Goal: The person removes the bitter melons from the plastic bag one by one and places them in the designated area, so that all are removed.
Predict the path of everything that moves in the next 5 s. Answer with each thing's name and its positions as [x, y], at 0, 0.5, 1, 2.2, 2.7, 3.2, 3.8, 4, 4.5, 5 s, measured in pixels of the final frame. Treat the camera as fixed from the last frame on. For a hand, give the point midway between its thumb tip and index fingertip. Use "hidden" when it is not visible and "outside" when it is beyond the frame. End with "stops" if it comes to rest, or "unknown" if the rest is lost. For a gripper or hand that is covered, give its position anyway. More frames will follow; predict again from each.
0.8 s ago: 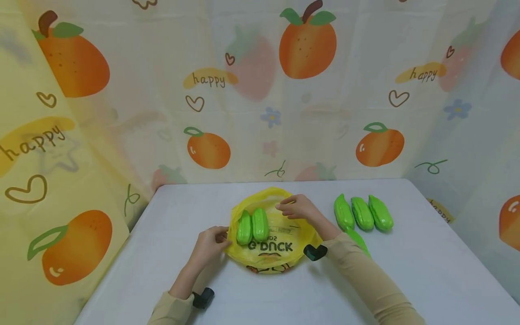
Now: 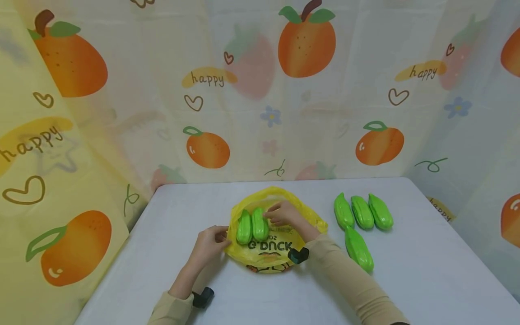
green bitter melon: [260, 224] [260, 224] [260, 224] [264, 223] [266, 222] [270, 221] [277, 220] [281, 219] [295, 216] [314, 214]
right hand: [261, 212] [259, 219] [257, 221] [261, 218] [265, 217] [269, 217] [276, 215] [280, 214] [294, 210] [312, 209]

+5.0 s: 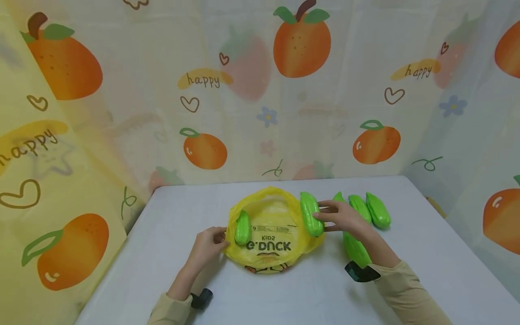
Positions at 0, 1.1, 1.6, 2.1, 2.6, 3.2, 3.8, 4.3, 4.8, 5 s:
green bitter melon: [311, 214] [346, 217] [363, 224] [372, 237] [377, 249] stops
right hand: [309, 209] [346, 212] [363, 220] [372, 232] [376, 242] [375, 243] [382, 237] [369, 217] [326, 204] [310, 201]

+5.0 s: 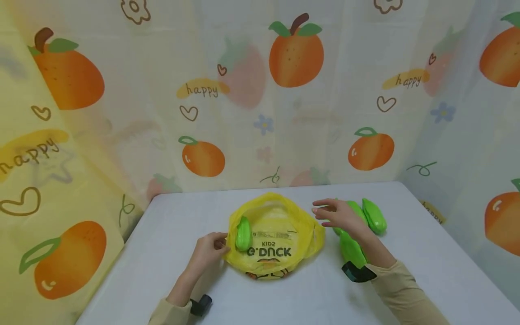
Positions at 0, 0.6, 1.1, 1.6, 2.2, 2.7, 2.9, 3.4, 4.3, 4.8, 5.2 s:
green bitter melon: [244, 235] [244, 235] [244, 235] [244, 235] [241, 235] [242, 235] [242, 236] [244, 237] [254, 232] [259, 229] [261, 229]
right hand: [307, 207] [276, 207] [261, 212] [250, 221] [242, 229] [241, 231] [240, 233] [242, 234] [252, 231] [257, 226] [260, 224]

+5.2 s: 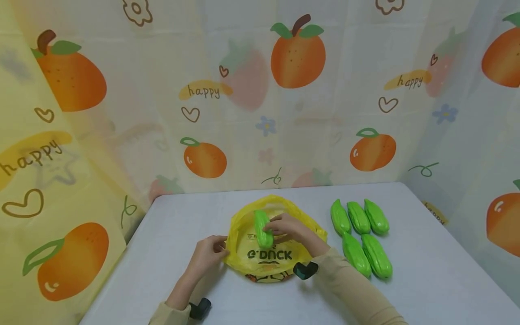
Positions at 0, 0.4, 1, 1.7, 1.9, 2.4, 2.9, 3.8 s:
green bitter melon: [263, 230] [270, 228] [280, 222] [294, 219] [298, 218] [310, 217] [325, 215] [360, 219]
right hand: [262, 225] [268, 224] [279, 219] [292, 215] [297, 214] [308, 213] [323, 212] [360, 216]

